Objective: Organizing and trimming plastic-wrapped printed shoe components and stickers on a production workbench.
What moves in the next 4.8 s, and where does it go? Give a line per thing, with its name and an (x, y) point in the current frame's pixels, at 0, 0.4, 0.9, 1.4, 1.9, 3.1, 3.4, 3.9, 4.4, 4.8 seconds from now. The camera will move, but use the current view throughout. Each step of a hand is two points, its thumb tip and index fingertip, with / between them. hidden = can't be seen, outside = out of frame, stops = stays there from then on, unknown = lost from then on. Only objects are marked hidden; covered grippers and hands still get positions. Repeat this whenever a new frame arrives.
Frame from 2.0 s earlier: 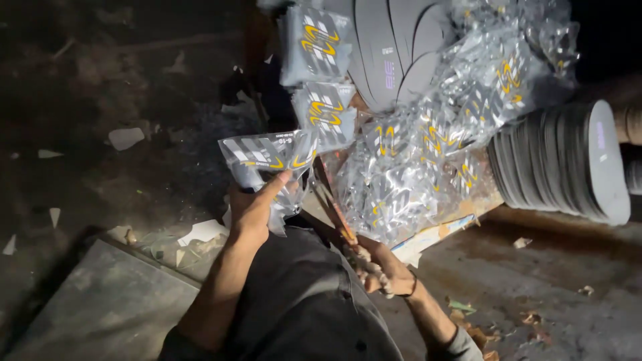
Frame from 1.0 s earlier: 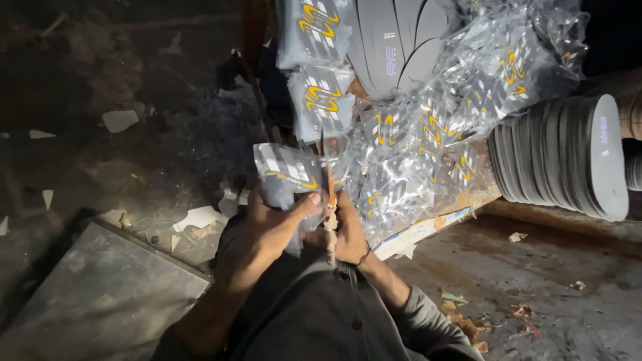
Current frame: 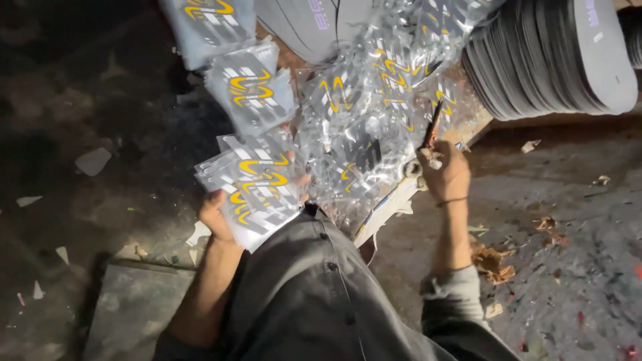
orange scissors with cloth-wrapped handles: (429, 143) (439, 144) (429, 142) (425, 139) (335, 203) (295, 209) (292, 205) (361, 188) (436, 167) (426, 164)
bundle of plastic shoe pieces with yellow and white print: (251, 191) (256, 187) (251, 174) (176, 167) (185, 169) (193, 202) (206, 201) (233, 94) (204, 145) (152, 150)
left hand: (221, 193)/(236, 169) (233, 186)/(266, 144) (258, 178)/(246, 155) (186, 172)/(191, 153) (189, 171)/(183, 153) (200, 201)/(182, 186) (210, 204)/(198, 192) (236, 101)/(202, 84) (200, 143)/(214, 132) (145, 156)/(161, 124)
right hand: (418, 153)/(435, 145) (346, 156)/(344, 156) (417, 155)/(421, 143) (421, 162)/(434, 167) (381, 222)/(346, 223) (298, 249)/(283, 221) (294, 236)/(288, 220) (365, 209)/(358, 226) (429, 192)/(444, 191) (395, 160)/(413, 140)

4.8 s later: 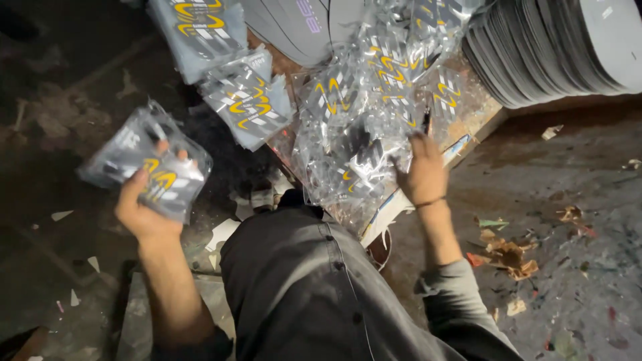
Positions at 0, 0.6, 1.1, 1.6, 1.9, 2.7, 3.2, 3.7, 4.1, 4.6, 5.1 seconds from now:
bundle of plastic shoe pieces with yellow and white print: (150, 168) (178, 240) (211, 220) (251, 208) (215, 218) (257, 210) (280, 200) (253, 212) (279, 208) (267, 227) (258, 227)
left hand: (144, 175)/(158, 143) (159, 247)/(174, 220) (170, 221)/(212, 175) (236, 206)/(275, 176) (191, 228)/(230, 191) (247, 211)/(278, 177) (274, 194)/(304, 182) (233, 204)/(267, 174) (264, 219)/(276, 172) (259, 231)/(265, 183) (249, 236)/(257, 178)
right hand: (392, 158)/(409, 137) (200, 123)/(218, 53) (352, 118)/(347, 112) (276, 245)/(284, 229) (301, 244)/(304, 218) (349, 179)/(353, 151) (306, 222)/(296, 201) (352, 184)/(358, 165) (285, 278)/(279, 266) (361, 219)/(362, 203) (370, 191)/(373, 172)

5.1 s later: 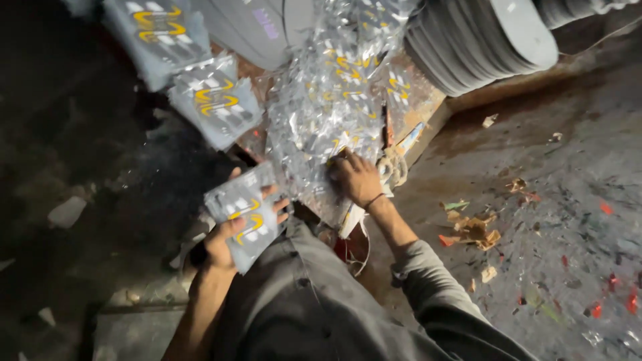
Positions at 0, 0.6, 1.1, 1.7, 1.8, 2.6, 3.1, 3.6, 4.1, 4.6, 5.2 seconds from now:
bundle of plastic shoe pieces with yellow and white print: (246, 216) (255, 221) (248, 217) (246, 205) (247, 205) (249, 196) (266, 187) (265, 185) (243, 186) (248, 195) (243, 193)
left hand: (239, 222)/(239, 170) (249, 221)/(258, 173) (247, 227)/(245, 170) (237, 207)/(239, 160) (238, 204)/(237, 156) (233, 199)/(266, 173) (257, 184)/(281, 170) (251, 176)/(268, 143) (215, 174)/(240, 140) (223, 176)/(244, 152) (215, 179)/(232, 159)
right hand: (345, 180)/(345, 162) (266, 254)/(265, 177) (354, 161)/(355, 142) (320, 176)/(345, 165) (320, 174)/(342, 163) (323, 151)/(331, 134) (301, 176)/(299, 142) (298, 184)/(291, 179) (340, 136)/(333, 75) (377, 81)/(371, 69) (302, 144)/(303, 148)

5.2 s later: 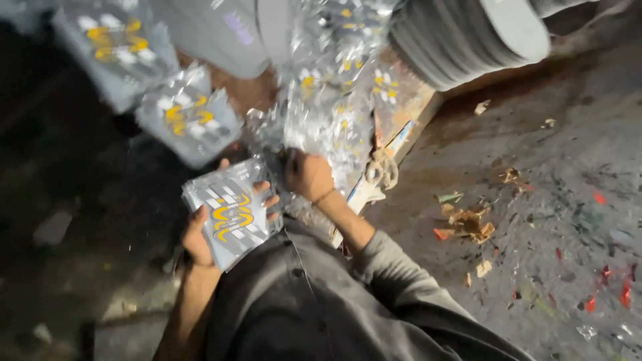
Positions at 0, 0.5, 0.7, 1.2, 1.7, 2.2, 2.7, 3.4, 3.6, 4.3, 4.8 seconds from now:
bundle of plastic shoe pieces with yellow and white print: (229, 214) (207, 234) (217, 218) (220, 216) (220, 215) (240, 226) (233, 239) (221, 256) (210, 262) (229, 236) (219, 241)
clear plastic piece with yellow and white print: (385, 87) (385, 87) (379, 76) (400, 76) hidden hidden hidden hidden hidden hidden hidden
left hand: (197, 203)/(215, 178) (171, 235)/(180, 220) (189, 215)/(205, 188) (193, 212)/(214, 169) (194, 221)/(211, 173) (238, 228)/(253, 206) (211, 241)/(237, 216) (198, 264)/(221, 205) (178, 275)/(206, 209) (229, 252)/(225, 195) (202, 237)/(205, 194)
right hand: (288, 155)/(289, 159) (384, 101)/(401, 101) (402, 83)/(400, 85) (393, 77)/(409, 65) (358, 84)/(367, 66) (254, 229)/(250, 220) (263, 247)/(257, 199) (273, 234)/(271, 214) (289, 186)/(292, 167) (250, 281)/(250, 270) (325, 148)/(325, 143)

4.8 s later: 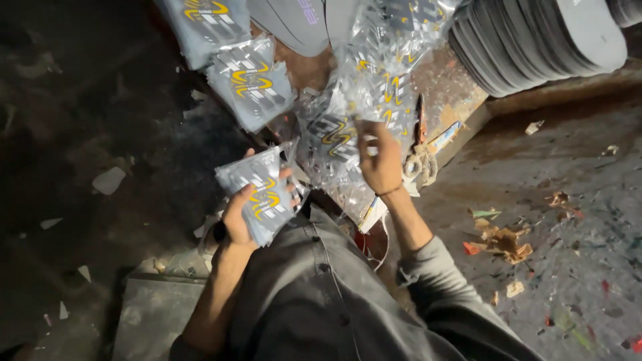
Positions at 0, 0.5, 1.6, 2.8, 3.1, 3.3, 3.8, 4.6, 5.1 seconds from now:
orange scissors with cloth-wrapped handles: (421, 142) (421, 142) (420, 141) (303, 198) (275, 215) (275, 222) (300, 212) (327, 207) (347, 210)
bundle of plastic shoe pieces with yellow and white print: (259, 196) (262, 187) (265, 187) (216, 163) (192, 198) (185, 190) (235, 198) (284, 190) (309, 186)
left hand: (246, 187)/(252, 152) (243, 176)/(259, 142) (248, 188)/(258, 156) (238, 216)/(230, 112) (216, 251)/(218, 147) (202, 263)/(201, 166) (236, 274)/(273, 177) (308, 201)/(308, 189) (330, 202)/(329, 195)
right hand: (370, 127)/(370, 122) (360, 163)/(360, 152) (415, 158)/(426, 154) (345, 241)/(293, 206) (311, 272)/(252, 183) (301, 289)/(269, 209) (302, 277)/(292, 187) (322, 215)/(326, 201) (337, 205)/(342, 189)

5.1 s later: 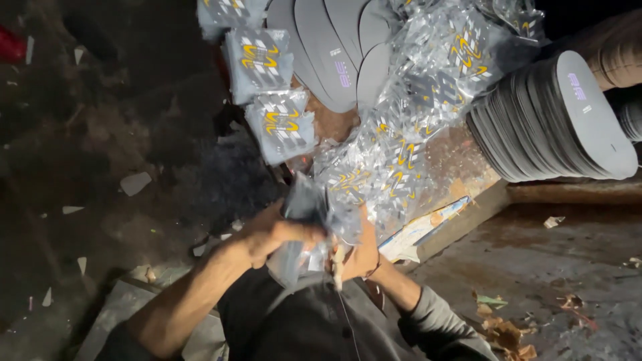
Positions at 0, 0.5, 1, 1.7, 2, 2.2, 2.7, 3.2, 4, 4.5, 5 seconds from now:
orange scissors with cloth-wrapped handles: (337, 253) (332, 264) (332, 273) (332, 267) (380, 221) (360, 236) (322, 231) (327, 234) (333, 256) (330, 250) (347, 253)
bundle of plastic shoe pieces with yellow and white print: (306, 221) (306, 234) (299, 241) (292, 240) (253, 197) (235, 165) (278, 155) (295, 188) (291, 209) (291, 207) (172, 94)
left hand: (322, 239)/(323, 234) (319, 254)/(318, 245) (313, 264)/(324, 246) (303, 262)/(312, 236) (267, 205)/(261, 184) (256, 166)/(244, 146) (300, 160)/(284, 140) (309, 213)/(300, 170) (317, 243)/(316, 195) (311, 233)/(311, 182) (214, 104)/(200, 84)
right hand: (331, 247)/(338, 232) (322, 263)/(324, 227) (321, 280)/(337, 221) (332, 269)/(344, 250) (360, 245)/(362, 229) (373, 282)/(347, 257) (348, 270)/(305, 234) (297, 280)/(322, 189) (313, 254)/(318, 227) (316, 259)/(322, 223) (366, 285)/(326, 272)

